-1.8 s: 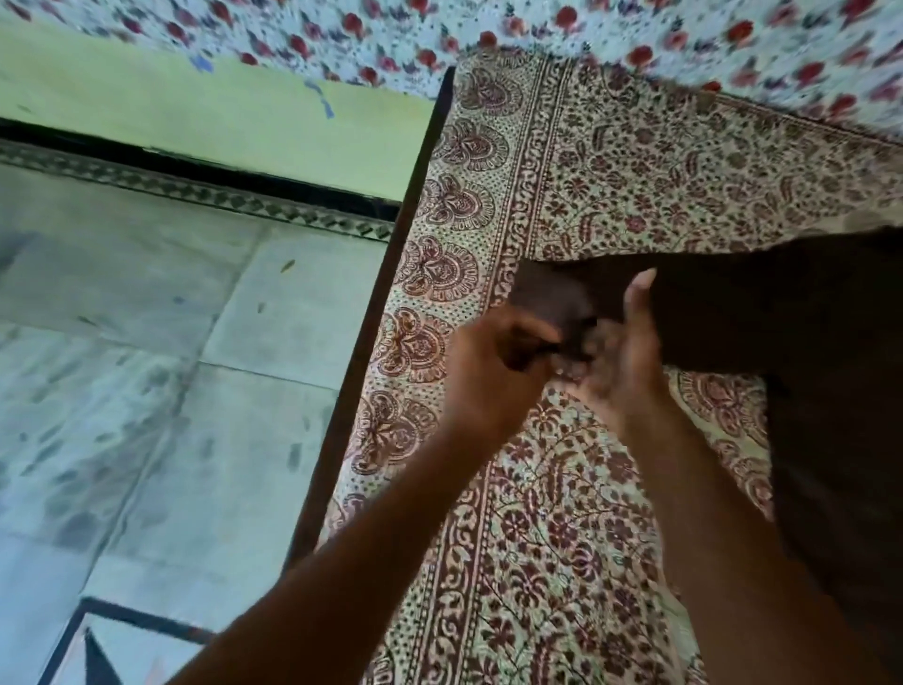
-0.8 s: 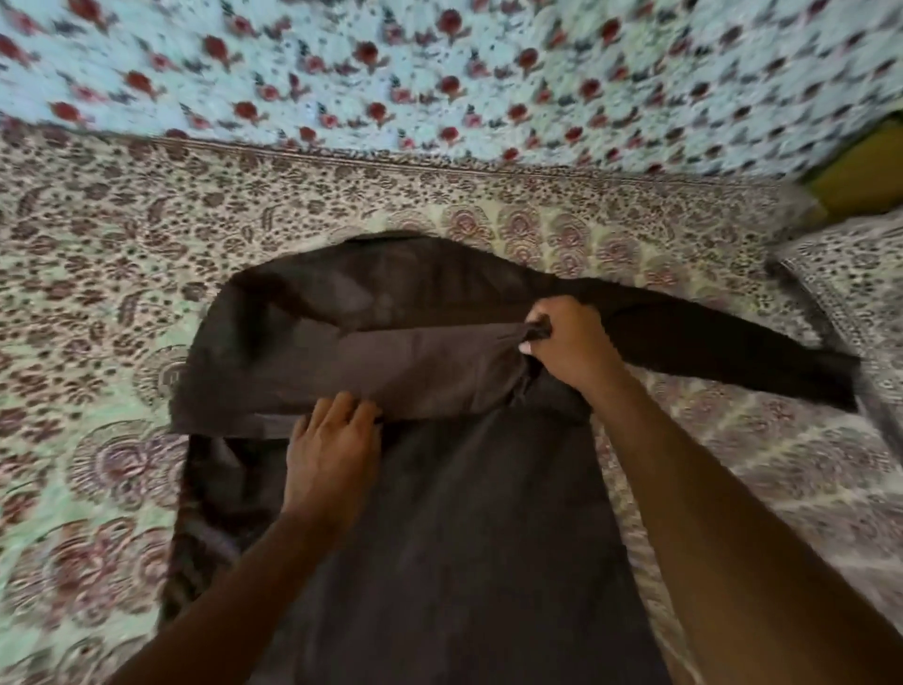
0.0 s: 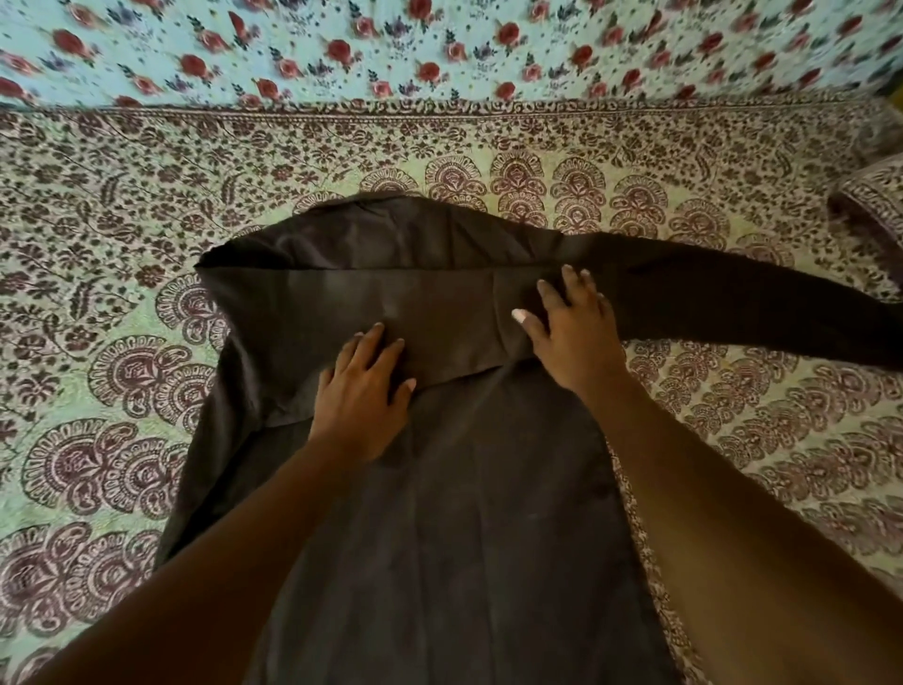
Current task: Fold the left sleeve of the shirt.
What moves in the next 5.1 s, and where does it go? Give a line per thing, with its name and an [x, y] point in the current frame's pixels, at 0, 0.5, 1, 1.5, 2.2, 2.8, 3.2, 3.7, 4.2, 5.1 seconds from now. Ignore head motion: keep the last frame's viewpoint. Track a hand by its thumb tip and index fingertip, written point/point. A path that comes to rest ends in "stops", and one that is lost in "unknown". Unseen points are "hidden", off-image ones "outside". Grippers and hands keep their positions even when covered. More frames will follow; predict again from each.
dark brown long-sleeved shirt: [416, 473] [406, 495] [386, 524] [388, 529] [367, 605] [393, 621] [405, 631] [402, 622] [390, 594] [402, 538]
left hand: [413, 380]/[399, 340] [313, 460]/[305, 406] [208, 539]/[205, 507] outside outside outside outside outside outside outside
right hand: [520, 311]/[542, 286] [408, 373]/[420, 335] [310, 429]/[335, 382] [256, 522]/[293, 475] outside/[261, 666] outside outside outside outside/[313, 634] [296, 469]/[309, 437]

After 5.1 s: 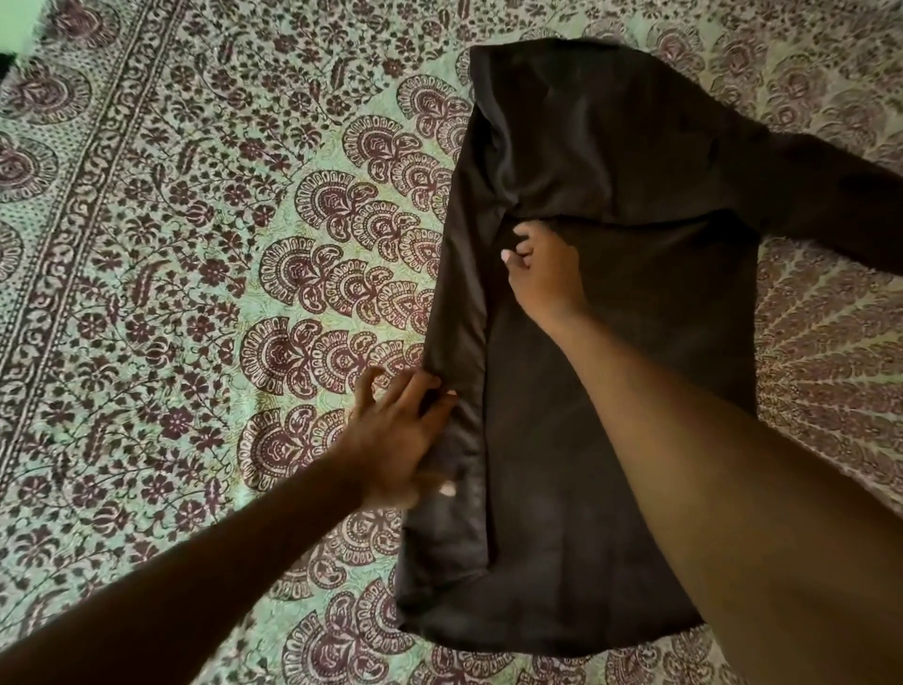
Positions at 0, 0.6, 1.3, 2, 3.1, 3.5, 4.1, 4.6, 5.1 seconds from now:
dark brown long-sleeved shirt: [593, 318] [600, 305] [580, 285] [601, 268] [611, 293] [614, 299] [638, 336] [618, 346] [619, 368]
left hand: [446, 487]/[445, 396] [446, 356]/[446, 243] [516, 197]/[496, 135] [538, 167]/[514, 122] [647, 200]/[647, 171] [672, 230]/[641, 196] [593, 321]/[592, 301] [508, 383]/[504, 334] [515, 438]/[515, 364]
right hand: [507, 251]/[515, 234] [490, 223]/[520, 206] [550, 102]/[551, 68] [586, 128]/[605, 104] [777, 193]/[794, 162] [832, 245]/[851, 232] [628, 426]/[601, 392] [566, 479]/[557, 460] [542, 547]/[545, 532]

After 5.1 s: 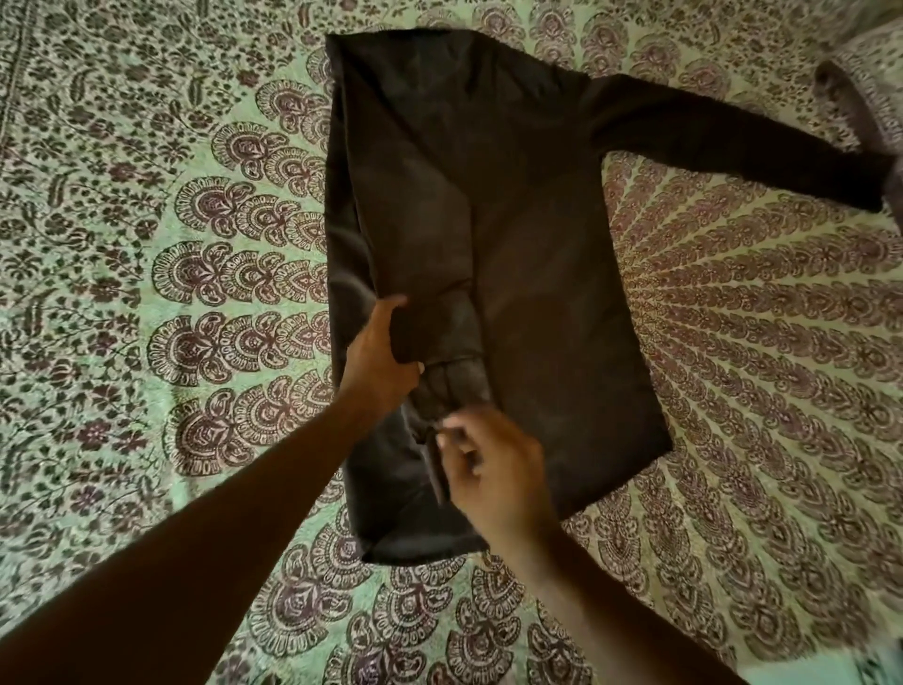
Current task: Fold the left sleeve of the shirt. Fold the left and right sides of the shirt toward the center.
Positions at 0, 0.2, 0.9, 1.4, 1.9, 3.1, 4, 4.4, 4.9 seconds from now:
dark brown long-sleeved shirt: [480, 275] [479, 274] [482, 275] [491, 295] [493, 289] [492, 275] [484, 281] [473, 254] [473, 254]
left hand: [419, 366]/[404, 302] [423, 431]/[413, 387] [405, 462]/[383, 394] [380, 313]/[363, 269] [361, 96]/[334, 99] [382, 349]/[386, 244] [393, 448]/[397, 308] [528, 310]/[526, 277] [747, 236]/[755, 165]
right hand: [444, 435]/[443, 422] [481, 430]/[513, 410] [439, 455]/[471, 458] [439, 261]/[469, 251] [426, 188]/[431, 185] [425, 384]/[418, 346] [429, 484]/[417, 425] [566, 345]/[572, 332] [799, 248]/[804, 246]

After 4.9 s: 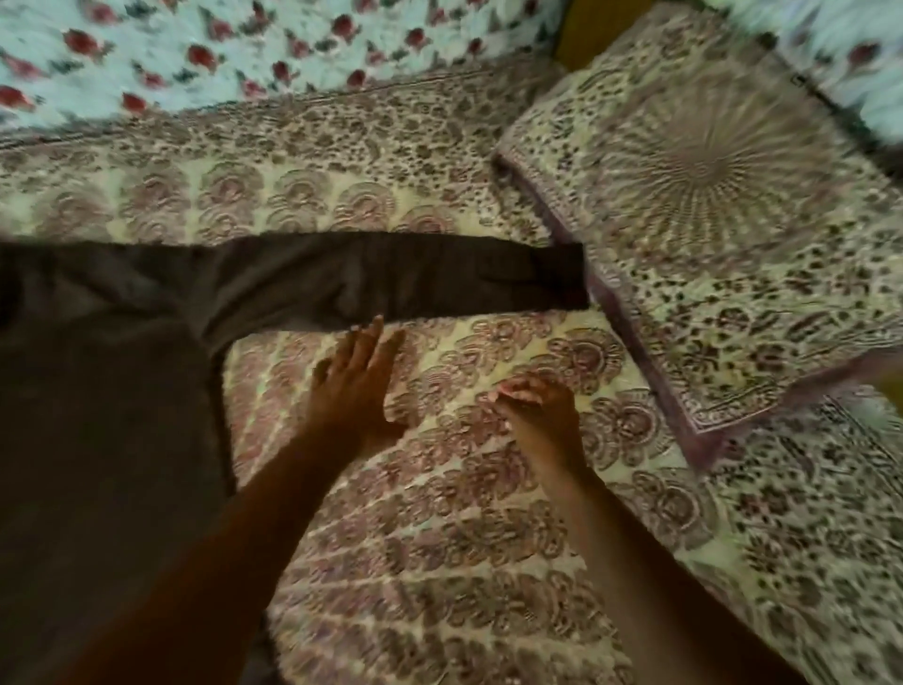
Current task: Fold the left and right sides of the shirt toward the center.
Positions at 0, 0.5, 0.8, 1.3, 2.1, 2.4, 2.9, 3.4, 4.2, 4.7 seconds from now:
dark brown long-sleeved shirt: [71, 494] [71, 475] [50, 493] [69, 581] [180, 549] [161, 541] [126, 547] [95, 554] [55, 574] [46, 584]
left hand: [415, 414]/[395, 324] [421, 428]/[417, 326] [410, 404]/[403, 337] [144, 404]/[153, 389] outside outside outside [55, 514]/[72, 478] outside outside
right hand: [490, 401]/[496, 396] [539, 279]/[582, 284] [480, 276]/[485, 281] [138, 438]/[180, 435] outside outside [80, 543]/[119, 496] outside/[155, 612] outside outside

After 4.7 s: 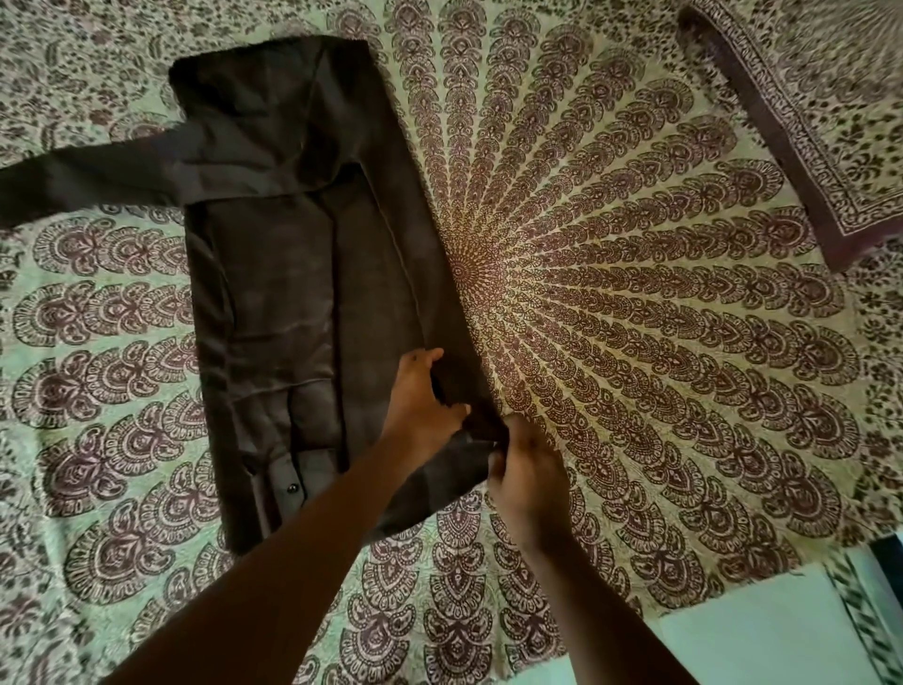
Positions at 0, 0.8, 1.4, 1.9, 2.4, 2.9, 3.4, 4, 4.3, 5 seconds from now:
dark brown long-sleeved shirt: [327, 290] [326, 277] [327, 268] [329, 279] [324, 279] [325, 269] [320, 277] [316, 246] [287, 218] [278, 252]
left hand: [463, 408]/[437, 352] [454, 436]/[453, 344] [439, 390]/[422, 333] [439, 434]/[444, 382] [409, 385]/[405, 337] [428, 344]/[429, 280] [369, 316]/[362, 281] [97, 189]/[86, 200] [30, 163]/[22, 164] [283, 248]/[275, 242]
right hand: [488, 461]/[504, 429] [480, 446]/[478, 419] [500, 427]/[488, 404] [483, 452]/[476, 432] [457, 394]/[452, 363] [460, 451]/[456, 404] [418, 385]/[421, 374] [187, 186]/[212, 174] [186, 189]/[212, 166] [283, 185]/[275, 191]

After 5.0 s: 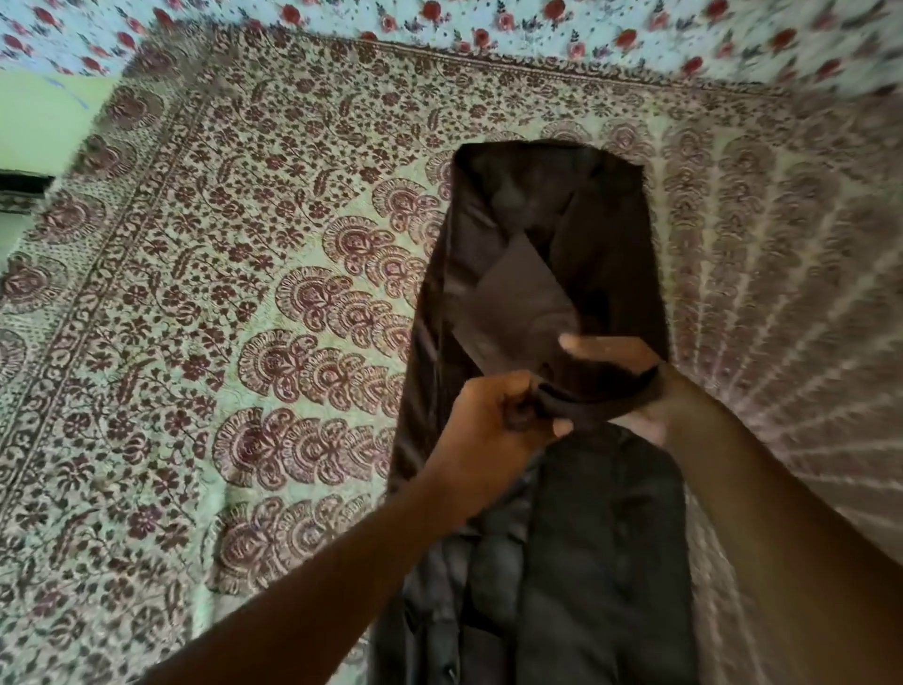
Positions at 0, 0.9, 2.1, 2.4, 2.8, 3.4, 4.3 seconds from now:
dark brown long-sleeved shirt: [543, 417] [561, 453] [548, 391] [542, 370] [541, 356] [544, 389] [549, 444]
left hand: [558, 424]/[551, 411] [546, 669]/outside [604, 293]/[576, 262] [578, 285]/[571, 271] [593, 273]/[588, 257] [584, 461]/[598, 368] [333, 678]/[437, 604]
right hand: [568, 339]/[557, 343] [631, 630]/[632, 604] [649, 318]/[665, 307] [631, 227]/[645, 233] [629, 238]/[656, 216] [625, 463]/[634, 456] outside/[642, 673]

